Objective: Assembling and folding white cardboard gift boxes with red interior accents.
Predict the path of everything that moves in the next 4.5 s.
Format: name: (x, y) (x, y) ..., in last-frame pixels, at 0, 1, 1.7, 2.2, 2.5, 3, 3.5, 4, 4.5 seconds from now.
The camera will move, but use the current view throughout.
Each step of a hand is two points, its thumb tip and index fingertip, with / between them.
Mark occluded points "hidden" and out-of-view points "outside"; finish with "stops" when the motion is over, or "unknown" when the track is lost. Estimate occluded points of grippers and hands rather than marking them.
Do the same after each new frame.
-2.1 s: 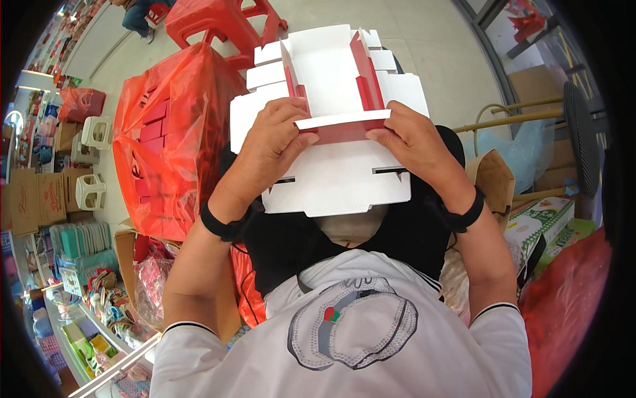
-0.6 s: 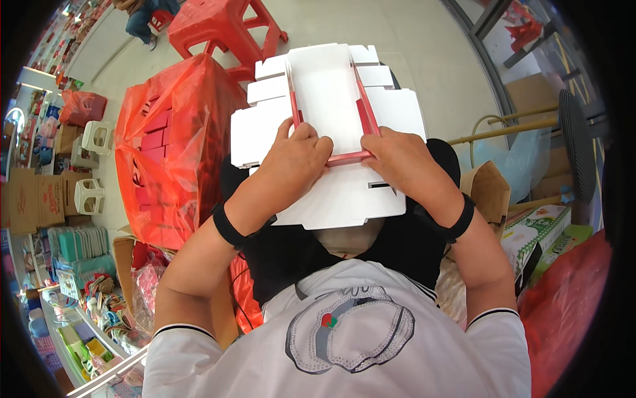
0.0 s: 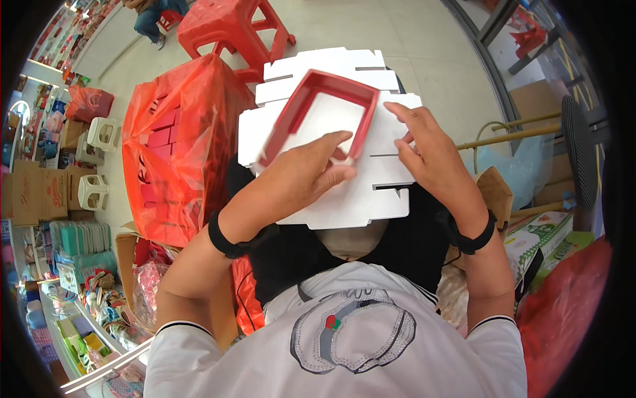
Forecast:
red and white cardboard gift box: (320, 124) (321, 160) (326, 152) (340, 143) (341, 142) (340, 139) (339, 135) (337, 130) (335, 124)
left hand: (344, 178)/(348, 146) (277, 190)/(290, 164) (300, 183)/(301, 172) (319, 156)/(317, 153) (323, 156)/(322, 152) (325, 157)/(323, 153) (335, 159)/(347, 141) (333, 151)/(330, 148) (333, 152)/(329, 148)
right hand: (403, 142)/(391, 104) (379, 158)/(358, 144) (362, 160)/(367, 159) (379, 139)/(383, 150) (378, 140)/(382, 150) (373, 142)/(380, 148) (372, 152)/(377, 151) (386, 162)/(368, 141) (372, 155)/(365, 136)

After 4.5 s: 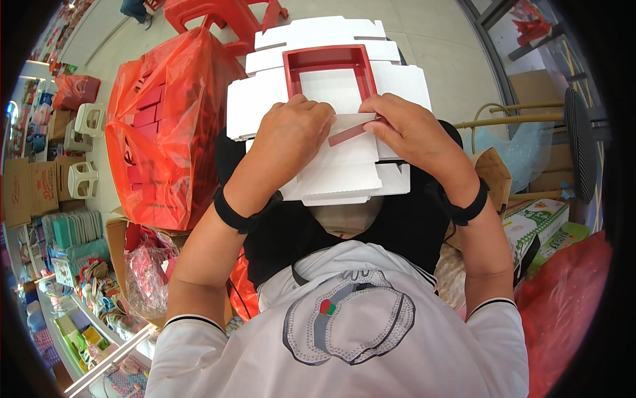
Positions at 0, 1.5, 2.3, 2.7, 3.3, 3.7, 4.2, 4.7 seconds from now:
red and white cardboard gift box: (332, 95) (329, 96) (330, 90) (338, 94) (339, 92) (332, 96) (328, 98) (210, 110)
left hand: (329, 124)/(326, 120) (314, 127)/(322, 114) (283, 135)/(296, 126) (318, 137)/(312, 102) (319, 145)/(325, 113) (319, 151)/(325, 135) (319, 141)/(314, 132) (242, 149)/(230, 141)
right hand: (371, 128)/(364, 108) (385, 148)/(364, 103) (372, 129)/(381, 123) (370, 131)/(382, 135) (365, 141)/(366, 108) (366, 146)/(369, 131) (368, 139)/(374, 131) (380, 134)/(367, 93)

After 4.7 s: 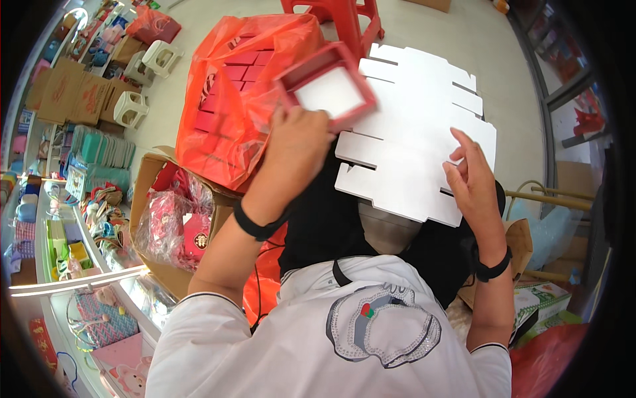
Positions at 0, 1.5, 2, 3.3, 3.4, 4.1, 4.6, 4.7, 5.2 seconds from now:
red and white cardboard gift box: (327, 90) (237, 132) stops
flat white box blank with red underside: (412, 129) (414, 134) (417, 132) (416, 124) (417, 124) (418, 116) (418, 113) stops
left hand: (327, 137)/(321, 125) (354, 199)/(369, 168) (370, 194)/(383, 176) (386, 167)/(399, 146) (385, 169)/(400, 148) (393, 143)/(402, 131) (396, 133)/(409, 121) (399, 146)/(415, 134) (399, 150)/(415, 137)
right hand: (449, 170)/(452, 132) (437, 225)/(448, 196) (440, 212)/(442, 197) (444, 173)/(452, 169) (444, 172)/(452, 168) (434, 160)/(440, 153) (439, 150)/(447, 132) (446, 152)/(453, 134) (484, 163)/(490, 150)

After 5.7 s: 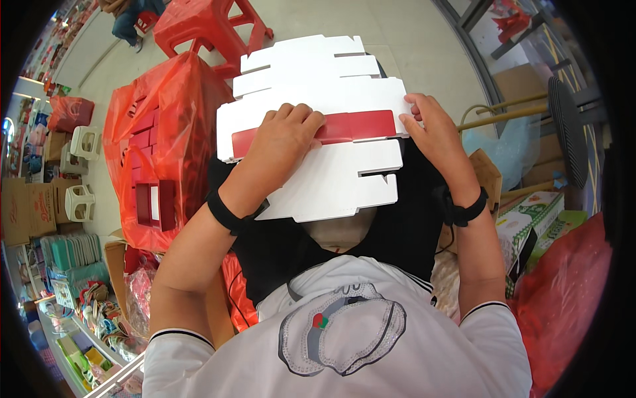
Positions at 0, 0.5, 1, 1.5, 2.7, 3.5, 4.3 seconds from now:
flat white box blank with red underside: (313, 98) (314, 93) (331, 99) (346, 91) (319, 104) (319, 104) (318, 98)
left hand: (311, 143)/(320, 123) (315, 136)/(312, 120) (299, 147)/(311, 143) (262, 109)/(283, 100) (310, 155)/(295, 160) (317, 171)/(316, 141) (313, 143)/(309, 130)
right hand: (405, 117)/(408, 102) (408, 128)/(405, 99) (426, 140)/(419, 126) (399, 180)/(394, 170) (352, 140)/(363, 137) (351, 140)/(362, 128) (345, 134)/(355, 123)

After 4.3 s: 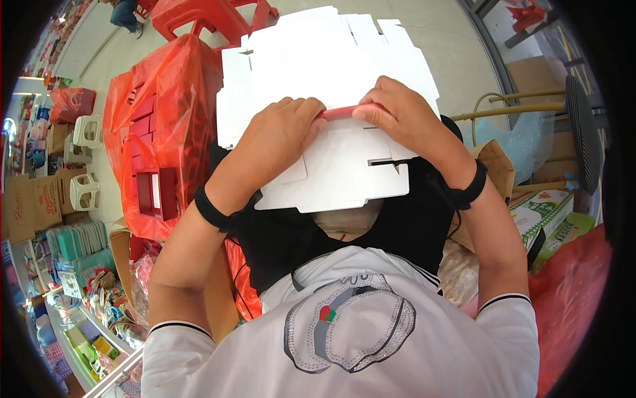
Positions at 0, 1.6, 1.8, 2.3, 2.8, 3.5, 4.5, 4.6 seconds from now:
flat white box blank with red underside: (326, 80) (335, 71) (339, 87) (326, 94) (322, 90) (321, 94) (319, 80) (318, 80)
left hand: (320, 128)/(316, 114) (317, 107)/(325, 100) (295, 116)/(311, 114) (291, 129)/(303, 117) (278, 109)/(277, 97) (303, 167)/(301, 158) (305, 130)/(288, 135) (304, 129)/(287, 133)
right hand: (355, 118)/(365, 107) (439, 91)/(424, 71) (441, 99)/(433, 87) (384, 148)/(381, 143) (372, 147)/(362, 135) (369, 167)/(363, 156) (367, 109)/(372, 103) (365, 109)/(371, 102)

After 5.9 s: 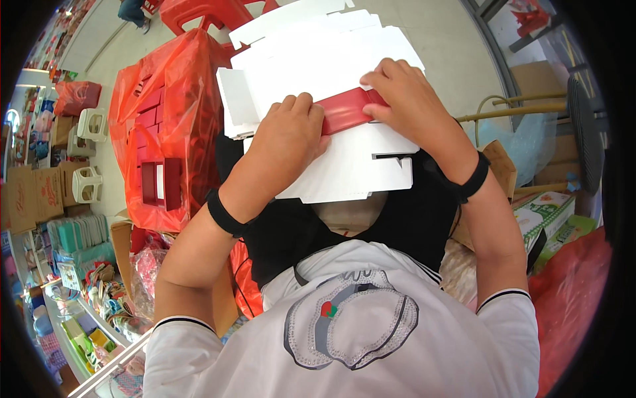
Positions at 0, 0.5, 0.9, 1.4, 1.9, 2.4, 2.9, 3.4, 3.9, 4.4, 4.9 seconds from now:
flat white box blank with red underside: (320, 70) (321, 62) (331, 76) (326, 75) (326, 74) (335, 62) (354, 87) (333, 91) (333, 77) stops
left hand: (321, 138)/(316, 115) (315, 126)/(313, 109) (310, 134)/(309, 123) (315, 118)/(303, 100) (333, 127)/(324, 94) (329, 113)/(323, 100) (270, 101)/(296, 90) (282, 148)/(283, 131) (317, 137)/(303, 134) (321, 125)/(300, 129) (321, 118)/(299, 122)
right hand: (371, 106)/(367, 83) (372, 113)/(365, 99) (371, 130)/(376, 126) (364, 111)/(380, 89) (385, 97)/(400, 67) (446, 90)/(432, 61) (408, 155)/(405, 142) (381, 171)/(374, 156) (367, 128)/(383, 132) (361, 118)/(379, 121) (359, 114)/(377, 113)

